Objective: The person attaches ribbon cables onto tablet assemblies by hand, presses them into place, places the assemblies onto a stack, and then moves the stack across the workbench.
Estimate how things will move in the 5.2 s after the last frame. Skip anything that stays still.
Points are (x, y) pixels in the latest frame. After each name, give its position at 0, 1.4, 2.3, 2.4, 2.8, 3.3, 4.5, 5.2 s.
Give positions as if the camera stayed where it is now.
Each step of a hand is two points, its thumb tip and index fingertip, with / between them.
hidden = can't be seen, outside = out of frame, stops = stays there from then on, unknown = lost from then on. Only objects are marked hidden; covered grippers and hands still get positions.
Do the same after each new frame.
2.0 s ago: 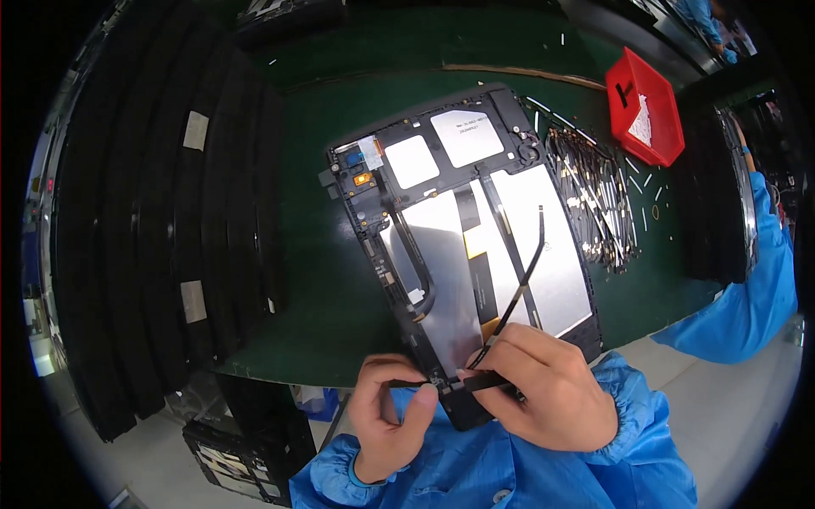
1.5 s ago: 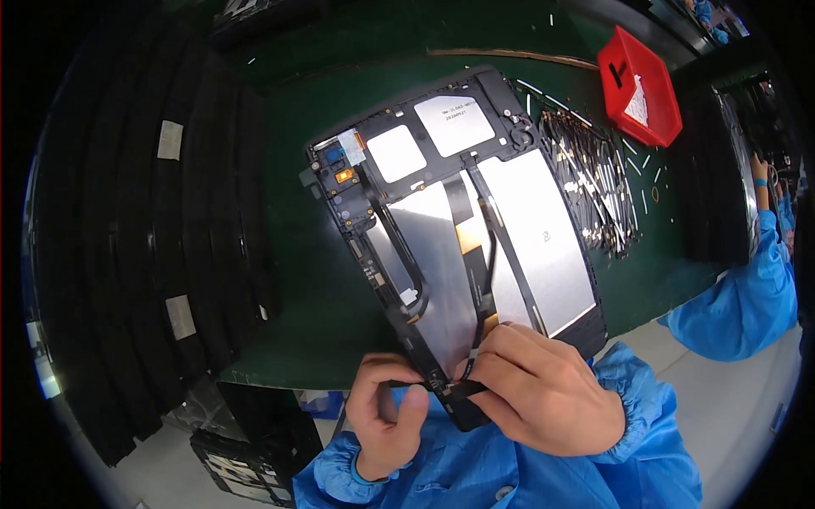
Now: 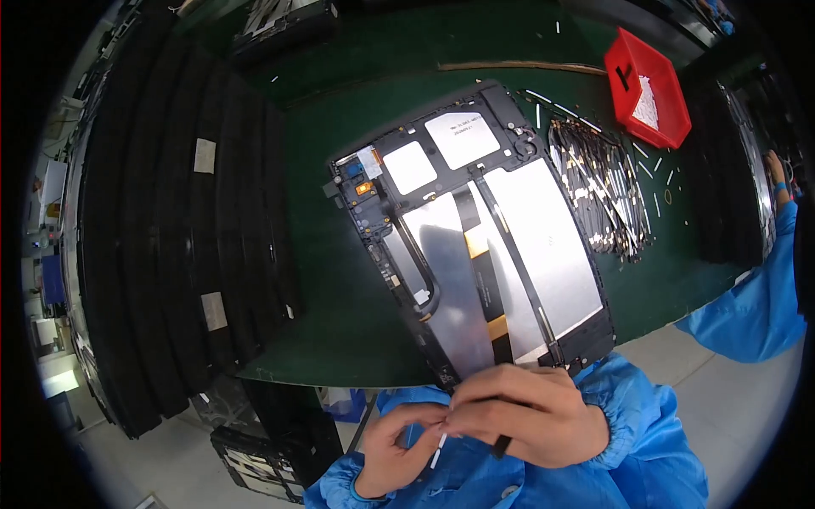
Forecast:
thin black ribbon cable: (438, 450) (490, 454) (426, 386) (425, 384) (429, 378) (466, 320) (462, 282) (458, 284)
small black pry tool: (502, 445) hidden (526, 371) (526, 374) (529, 378) hidden hidden hidden
left hand: (442, 427)/(446, 412) (481, 405)/(494, 397) (457, 357)/(444, 349) (458, 359)/(447, 350) (463, 355)/(453, 347) (466, 311)/(467, 296) (466, 296)/(459, 252) (473, 387)/(444, 252)
right hand: (473, 426)/(460, 407) (701, 176)/(700, 151) (501, 395)/(483, 375) (501, 397)/(483, 375) (498, 398)/(482, 373) (500, 400)/(480, 378) (495, 393)/(485, 379) (472, 448)/(469, 340)

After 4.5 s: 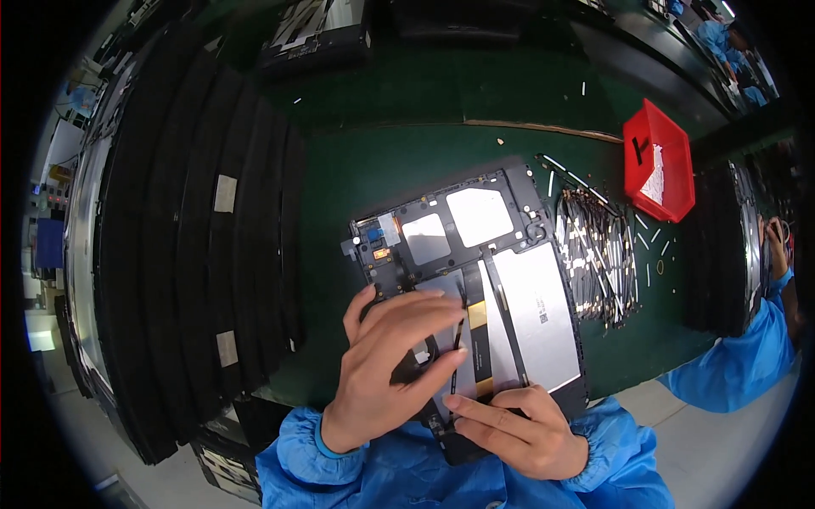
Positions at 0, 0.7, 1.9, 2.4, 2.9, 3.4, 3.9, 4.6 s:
tablet assembly with black frame: (469, 305) (469, 305) (233, 314) (73, 245) (67, 240) (60, 229) (60, 229) hidden
thin black ribbon cable: (458, 341) (456, 346) (115, 352) hidden hidden hidden hidden hidden
small black pry tool: hidden hidden (662, 448) (673, 387) (659, 375) (589, 306) (576, 312) (554, 443)
left hand: (461, 355)/(462, 320) (461, 441)/(446, 312) outside/(103, 417) unknown
right hand: (475, 438)/(468, 425) (451, 485)/(460, 395) (641, 481)/(623, 375) (660, 363)/(627, 366) (633, 348)/(618, 349) (577, 295)/(586, 290) (572, 312)/(579, 306) (500, 453)/(503, 439)

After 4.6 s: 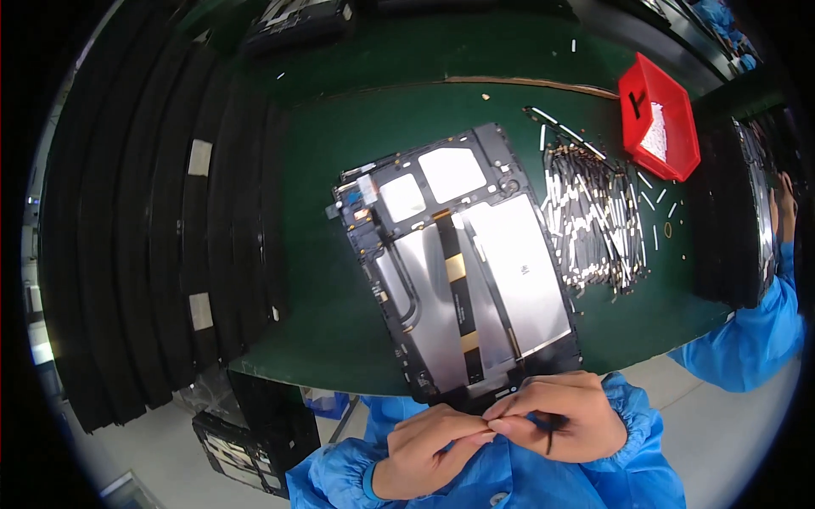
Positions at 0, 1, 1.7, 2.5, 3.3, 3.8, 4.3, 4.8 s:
thin black ribbon cable: (525, 417) (483, 312) (470, 305) (430, 309) (417, 405) (433, 391) (440, 396) (426, 387)
small black pry tool: (555, 421) (454, 385) (455, 384) (448, 387) (449, 400) (459, 401) (494, 430) hidden
left hand: (493, 431)/(486, 420) (413, 392)/(410, 387) (417, 382)/(412, 377) (429, 389)/(415, 385) (410, 418)/(403, 403) (426, 420)/(419, 409) (438, 414)/(431, 400) (446, 418)/(448, 409)
right hand: (495, 431)/(498, 414) (458, 388)/(454, 375) (457, 392)/(456, 374) (457, 397)/(449, 375) (435, 399)/(445, 381) (430, 407)/(447, 381) (461, 418)/(444, 399) (699, 161)/(697, 151)

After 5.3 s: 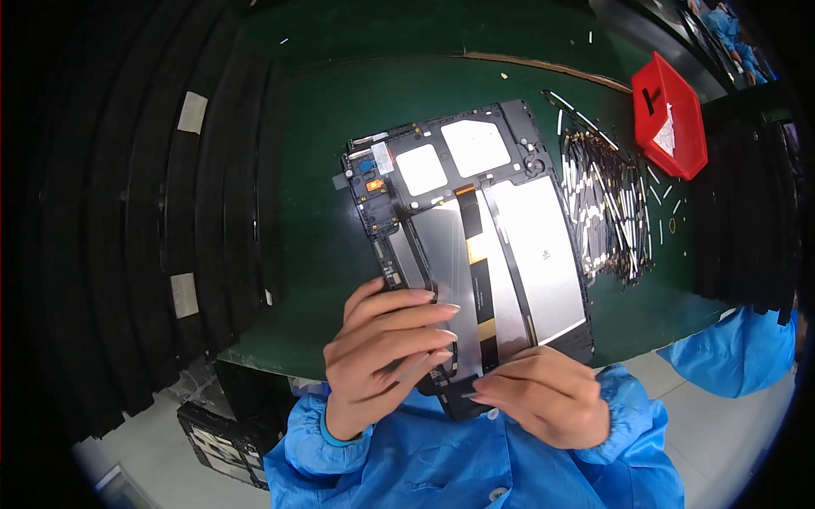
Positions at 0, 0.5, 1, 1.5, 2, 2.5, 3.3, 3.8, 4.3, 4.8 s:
thin black ribbon cable: (420, 369) (433, 354) (455, 321) (452, 314) (448, 288) (449, 284) (440, 279) hidden hidden hidden
small black pry tool: hidden hidden hidden hidden hidden hidden hidden (660, 368) (650, 343) (627, 328)
left hand: (447, 351)/(444, 335) (443, 344)/(440, 333) (455, 303)/(460, 291) (452, 297)/(455, 293) (426, 405)/(436, 297) (449, 301)/(448, 244) (441, 371)/(380, 304) unknown
right hand: (495, 405)/(484, 381) (483, 394)/(464, 370) (480, 397)/(464, 376) (479, 399)/(463, 379) (473, 392)/(466, 379) (457, 415)/(464, 352) (558, 332)/(573, 278) (612, 393)/(607, 334) (614, 344)/(601, 331) (589, 319)/(575, 321)

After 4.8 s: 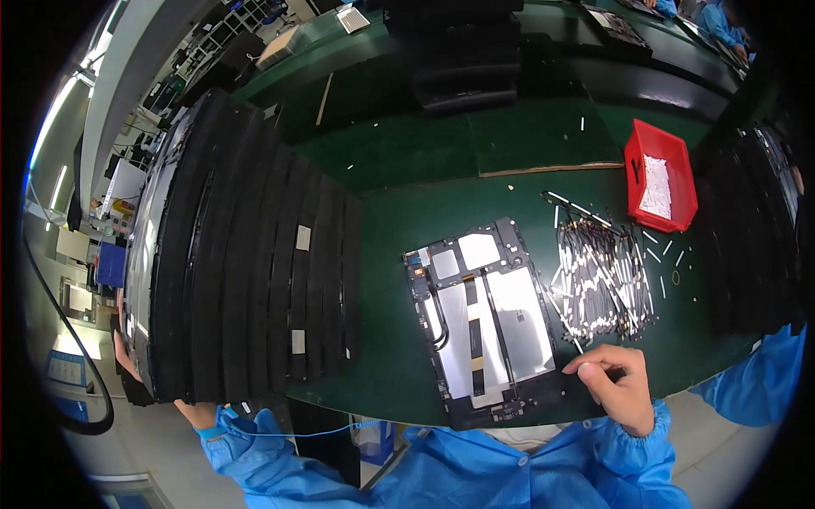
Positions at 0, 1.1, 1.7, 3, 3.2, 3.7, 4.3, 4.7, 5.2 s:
thin black ribbon cable: (562, 323) (566, 323) (588, 369) (492, 343) (483, 339) (459, 336) (458, 335) (458, 333) (438, 420)
small black pry tool: (614, 373) (590, 359) (622, 378) (472, 389) (469, 394) (463, 394) (462, 394) (463, 393) (453, 403)
left hand: (113, 339)/(128, 290) (471, 436)/(469, 421) (436, 421)/(439, 404) (448, 393)/(443, 374) (443, 390)/(441, 374) (442, 390)/(443, 377) (436, 386)/(445, 375) (450, 393)/(446, 378) (436, 412)/(432, 394)
right hand: (579, 368)/(569, 370) (580, 362)/(594, 349) (588, 380)/(591, 376) (473, 397)/(476, 384) (472, 401)/(472, 387) (473, 402)/(468, 385) (469, 401)/(468, 386) (473, 399)/(468, 384) (455, 411)/(454, 396)

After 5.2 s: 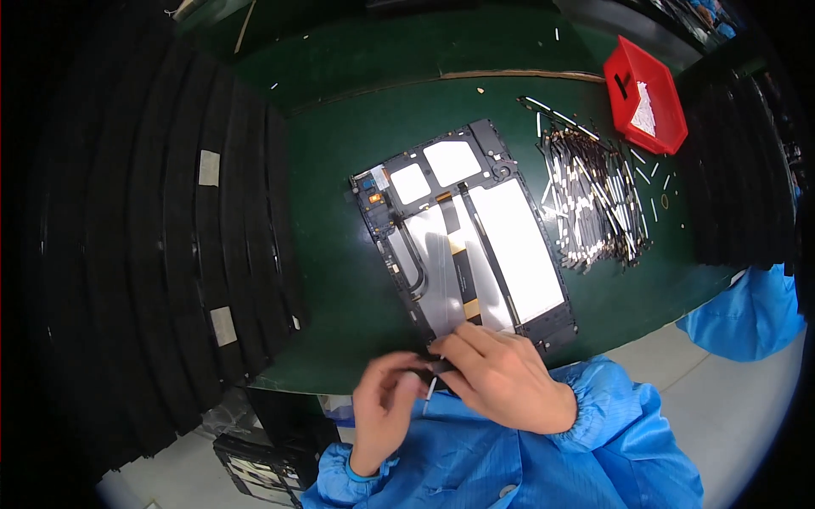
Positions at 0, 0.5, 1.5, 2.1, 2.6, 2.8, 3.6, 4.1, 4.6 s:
thin black ribbon cable: (430, 392) (443, 382) (421, 327) (401, 338) (447, 302) (445, 300) (446, 298) (444, 282) (441, 278)
small black pry tool: (441, 365) (483, 373) hidden hidden hidden hidden hidden hidden hidden
left hand: (419, 376)/(408, 355) (437, 384)/(438, 364) (422, 319)/(417, 309) (435, 327)/(433, 313) (446, 297)/(450, 287) (446, 290)/(448, 282) (447, 286)/(444, 284) (444, 319)/(424, 252) (452, 296)/(437, 241)
right hand: (445, 374)/(440, 357) (470, 378)/(446, 359) (508, 355)/(489, 338) (477, 366)/(460, 344) (477, 366)/(458, 346) (475, 367)/(458, 347) (478, 368)/(462, 347) (473, 363)/(461, 347) (476, 378)/(460, 346)

